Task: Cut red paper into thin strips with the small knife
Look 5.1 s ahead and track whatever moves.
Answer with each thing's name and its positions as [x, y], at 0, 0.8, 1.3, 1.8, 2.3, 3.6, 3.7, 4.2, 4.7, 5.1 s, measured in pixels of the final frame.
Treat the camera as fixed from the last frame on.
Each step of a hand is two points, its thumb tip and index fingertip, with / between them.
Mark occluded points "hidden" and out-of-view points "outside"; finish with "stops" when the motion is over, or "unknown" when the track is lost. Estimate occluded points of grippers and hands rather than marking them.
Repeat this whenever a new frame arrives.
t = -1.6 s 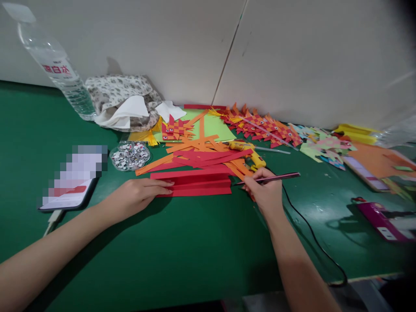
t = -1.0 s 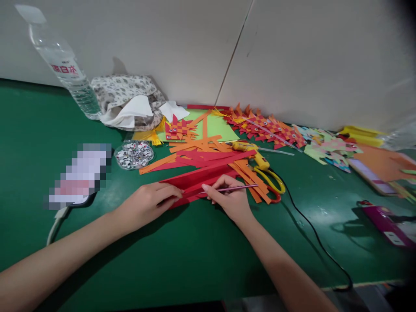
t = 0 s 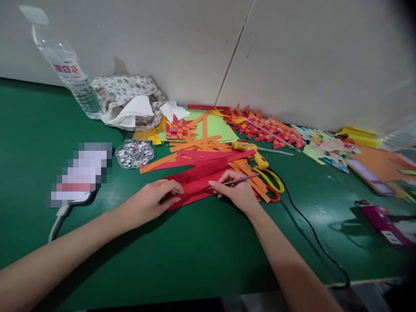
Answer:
creased red paper sheet: [199, 184] [198, 184] [198, 184] [190, 182] stops
small pink craft knife: [233, 182] [241, 178] [244, 177] [244, 181] [229, 188] [234, 188] [234, 188] [238, 187] [243, 186] [249, 184]
left hand: [178, 196]/[181, 196] [177, 196]/[181, 196] [174, 195]/[178, 195] [168, 192]/[177, 185] [178, 206]/[189, 195] stops
right hand: [210, 183]/[220, 188] [219, 180]/[228, 184] [221, 180]/[230, 183] [220, 177]/[229, 183] [206, 184]/[216, 192] [211, 184]/[221, 190] [211, 183]/[222, 190] [215, 182]/[225, 190] [220, 182]/[229, 189] [225, 182]/[235, 188]

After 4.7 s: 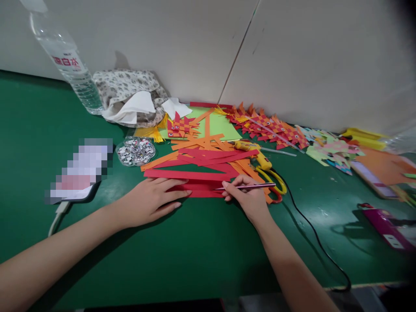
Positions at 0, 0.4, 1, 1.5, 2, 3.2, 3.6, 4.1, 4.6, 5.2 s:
creased red paper sheet: [190, 184] [190, 184] [190, 184] [190, 184] [190, 184] [190, 184] [190, 184] [190, 182] [189, 182] [203, 181]
small pink craft knife: [246, 186] [253, 185] [261, 183] [257, 184] [236, 186] [255, 183] [261, 183] [273, 183] [226, 199] [245, 190]
left hand: [177, 204]/[189, 194] [177, 204]/[190, 194] [177, 204]/[189, 194] [177, 204]/[189, 195] [178, 204]/[189, 196] [178, 204]/[190, 194] [177, 204]/[190, 194] [178, 203]/[188, 185] [170, 192]/[180, 185] [171, 192]/[175, 188]
right hand: [222, 182]/[231, 189] [228, 182]/[237, 188] [236, 181]/[245, 187] [231, 179]/[241, 186] [213, 182]/[223, 190] [230, 181]/[239, 188] [235, 180]/[246, 187] [243, 175]/[255, 185] [214, 186]/[207, 189] [233, 179]/[228, 177]

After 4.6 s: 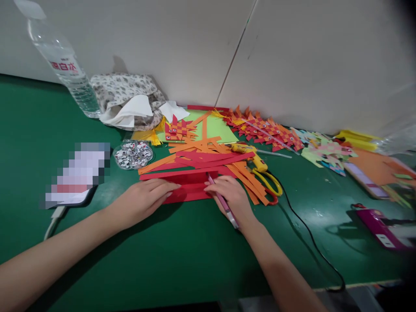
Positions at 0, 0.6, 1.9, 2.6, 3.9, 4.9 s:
creased red paper sheet: [186, 185] [200, 184] stops
small pink craft knife: [223, 202] [241, 193] [232, 193] [224, 192] [239, 189] [245, 187]
right hand: [211, 189]/[204, 192] [230, 182]/[224, 179] [206, 187]/[218, 193] [203, 186]/[214, 194] [216, 183]/[228, 191] [222, 182]/[233, 189]

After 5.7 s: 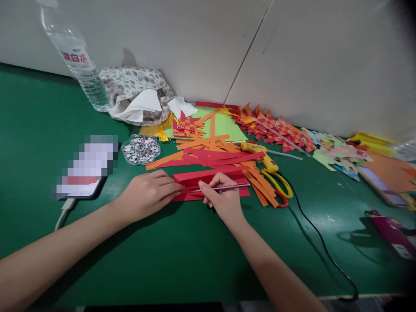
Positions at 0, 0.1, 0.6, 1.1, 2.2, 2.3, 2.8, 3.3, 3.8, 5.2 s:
small pink craft knife: [222, 188] [221, 188] [214, 188] [223, 188] [216, 187] [216, 187] [212, 188] [213, 189] [222, 187] [207, 188]
left hand: [177, 191]/[181, 190] [177, 190]/[181, 190] [177, 191]/[180, 190] [176, 191]/[181, 190] [176, 190]/[179, 189] [174, 191]/[175, 188] [173, 191]/[172, 189] stops
right hand: [199, 181]/[211, 191] [197, 181]/[210, 191] [191, 182]/[204, 192] [200, 181]/[212, 191] [192, 180]/[205, 191] [192, 181]/[205, 191] [189, 182]/[201, 191] [190, 183]/[203, 192] [200, 181]/[213, 191] [185, 182]/[197, 191]

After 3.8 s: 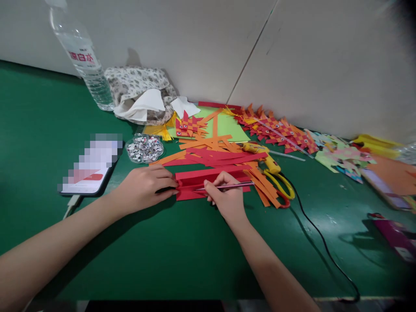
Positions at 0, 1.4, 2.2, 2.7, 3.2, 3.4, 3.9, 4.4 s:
small pink craft knife: [225, 186] [210, 187] [208, 187] [207, 187] [211, 186] [214, 186] [211, 187] [210, 186]
right hand: [203, 181]/[216, 190] [188, 182]/[200, 190] [185, 180]/[197, 191] [185, 181]/[197, 191] [189, 181]/[202, 189] [191, 181]/[204, 189] [189, 180]/[202, 189] [187, 182]/[200, 191]

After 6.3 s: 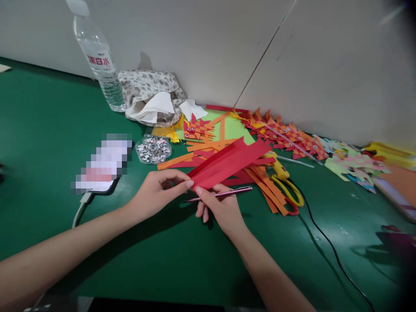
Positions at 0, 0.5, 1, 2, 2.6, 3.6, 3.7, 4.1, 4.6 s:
creased red paper sheet: [228, 162] [227, 169] [228, 169] [219, 180] stops
small pink craft knife: [220, 195] [221, 200] [223, 201] [233, 188] [222, 193] [228, 192] [231, 192] [234, 190] [223, 193]
left hand: [193, 184]/[192, 188] [196, 189]/[195, 198] [197, 191]/[197, 204] [183, 204]/[194, 191] [183, 203]/[191, 194] [187, 201]/[190, 195] stops
right hand: [196, 187]/[196, 198] [194, 193]/[196, 213] [195, 194]/[197, 214] [210, 180]/[222, 192] [197, 188]/[209, 197] [207, 186]/[219, 198] [209, 186]/[220, 198] [214, 186]/[224, 197] [198, 187]/[210, 199]

